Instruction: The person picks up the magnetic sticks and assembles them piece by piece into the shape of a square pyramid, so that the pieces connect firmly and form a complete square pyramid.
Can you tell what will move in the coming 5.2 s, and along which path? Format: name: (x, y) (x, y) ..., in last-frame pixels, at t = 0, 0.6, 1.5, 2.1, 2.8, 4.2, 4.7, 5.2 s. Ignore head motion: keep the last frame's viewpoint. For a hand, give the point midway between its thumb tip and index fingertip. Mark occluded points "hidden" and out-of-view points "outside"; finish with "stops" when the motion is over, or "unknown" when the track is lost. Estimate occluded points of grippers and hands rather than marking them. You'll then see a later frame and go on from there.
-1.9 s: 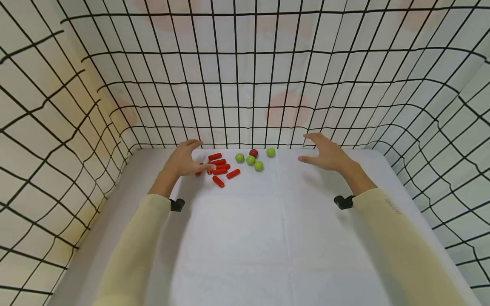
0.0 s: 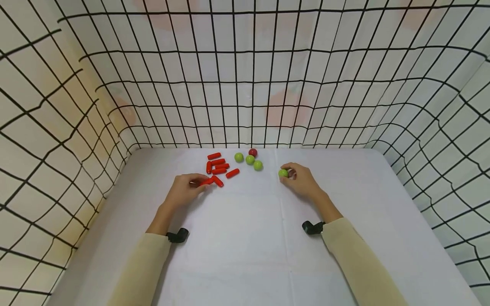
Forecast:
green magnetic ball: (283, 173) (276, 187) (269, 192) (270, 191) (271, 191) (273, 189) (273, 189) (269, 192)
green magnetic ball: (258, 165) (258, 165) (258, 165) (258, 165) (258, 166) (245, 187) stops
red magnetic stick: (207, 182) (247, 190) (257, 191) stops
left hand: (213, 183) (250, 191) (260, 191) (259, 186) (267, 167) (250, 188) stops
right hand: (284, 173) (277, 187) (266, 192) (266, 192) (267, 192) (270, 190) (268, 190) (258, 190)

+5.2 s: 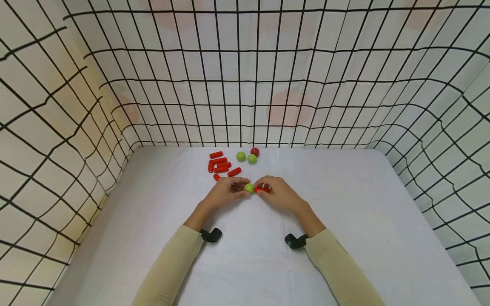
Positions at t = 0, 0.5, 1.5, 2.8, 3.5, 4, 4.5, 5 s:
green magnetic ball: (271, 191) (282, 208) (278, 210) stops
green magnetic ball: (249, 188) (265, 187) (275, 185) stops
red magnetic stick: (261, 190) (273, 194) (277, 199) stops
red magnetic stick: (217, 178) (220, 180) (222, 183) (259, 185) stops
left hand: (252, 188) (229, 177) (226, 183) (262, 186) (262, 184) (251, 161) (250, 154) (249, 156)
right hand: (259, 190) (271, 189) (276, 187) stops

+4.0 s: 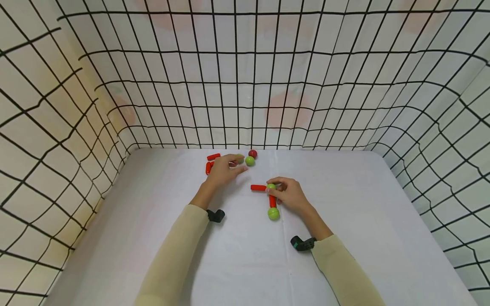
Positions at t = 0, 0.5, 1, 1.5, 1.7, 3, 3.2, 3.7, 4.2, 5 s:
green magnetic ball: (273, 214) (274, 214) (274, 214) (275, 214) (274, 214) (275, 214) (275, 215) (269, 219) (257, 219) (245, 213)
green magnetic ball: (271, 187) (272, 188) (272, 188) (272, 187) (272, 187) (272, 188) (273, 188) (276, 192) (280, 207) (274, 212)
green magnetic ball: (239, 159) (239, 158) (239, 159) (239, 168) (239, 174) (246, 188) (247, 188) (252, 185) (265, 185) (271, 187)
red magnetic stick: (273, 201) (273, 201) (273, 201) (273, 201) (273, 201) (273, 202) (274, 202) (273, 207) (269, 212) (259, 212)
red magnetic stick: (258, 188) (259, 188) (259, 187) (259, 187) (259, 187) (259, 189) (259, 189) (263, 190) (272, 193) (272, 197)
left hand: (249, 163) (247, 155) (246, 158) (244, 167) (243, 175) (251, 188) (252, 188) (249, 184) (239, 175) (237, 179)

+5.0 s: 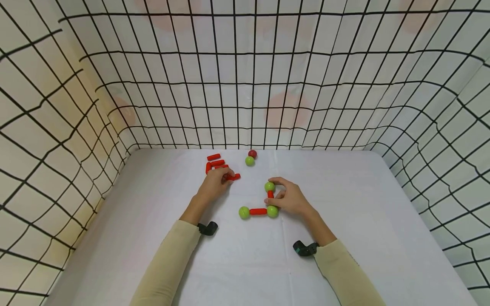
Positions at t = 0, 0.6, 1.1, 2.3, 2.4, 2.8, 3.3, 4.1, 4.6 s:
green magnetic ball: (250, 161) (250, 161) (250, 161) (250, 161) (250, 161) (250, 161) (250, 162) (240, 179) (243, 186)
red magnetic stick: (234, 177) (244, 182) (253, 184) (255, 186) stops
left hand: (237, 179) (247, 183) (255, 185) (255, 180) (254, 177) (254, 167) (255, 163) (245, 180) (247, 186)

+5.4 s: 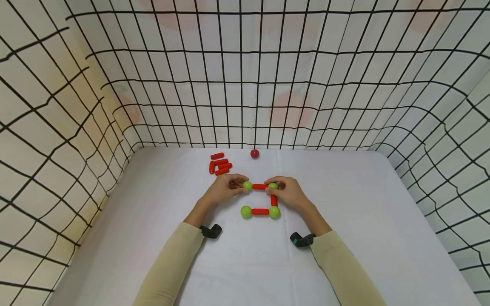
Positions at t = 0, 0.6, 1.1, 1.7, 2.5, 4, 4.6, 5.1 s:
red magnetic stick: (222, 172) (223, 170) (225, 173) (233, 185) (245, 196) (245, 193) stops
left hand: (251, 186) (229, 171) (230, 177) (238, 182) (248, 193) (234, 177) (219, 165) (208, 162)

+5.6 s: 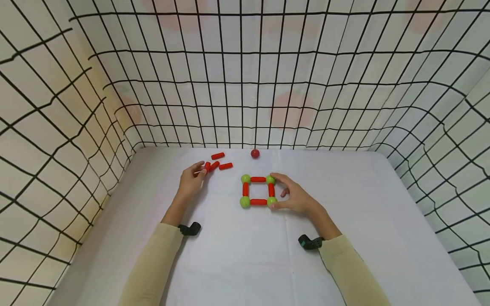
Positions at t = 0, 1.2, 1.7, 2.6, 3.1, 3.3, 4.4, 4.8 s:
green magnetic ball: (245, 201) (246, 204) (260, 208) (273, 201) stops
green magnetic ball: (272, 202) (274, 201) (273, 186) (271, 177) stops
green magnetic ball: (270, 179) (271, 179) (253, 174) (245, 178) stops
green magnetic ball: (246, 178) (246, 179) (238, 191) (246, 200) stops
red magnetic stick: (259, 201) (260, 202) (268, 196) (272, 187) stops
red magnetic stick: (271, 190) (272, 190) (263, 180) (258, 178) stops
red magnetic stick: (258, 179) (259, 179) (247, 182) (246, 189) (246, 189) (246, 190) (247, 189) hidden
red magnetic stick: (245, 190) hidden (248, 198) (259, 200) stops
red magnetic stick: (207, 168) (246, 194) (260, 199) (274, 193) stops
red magnetic stick: (214, 166) (214, 166) (214, 166) (214, 166) (213, 166) (213, 166) (236, 176) (248, 190)
left hand: (210, 166) (250, 193) (245, 193) (238, 179) (223, 166) (221, 166) (238, 177) (250, 189)

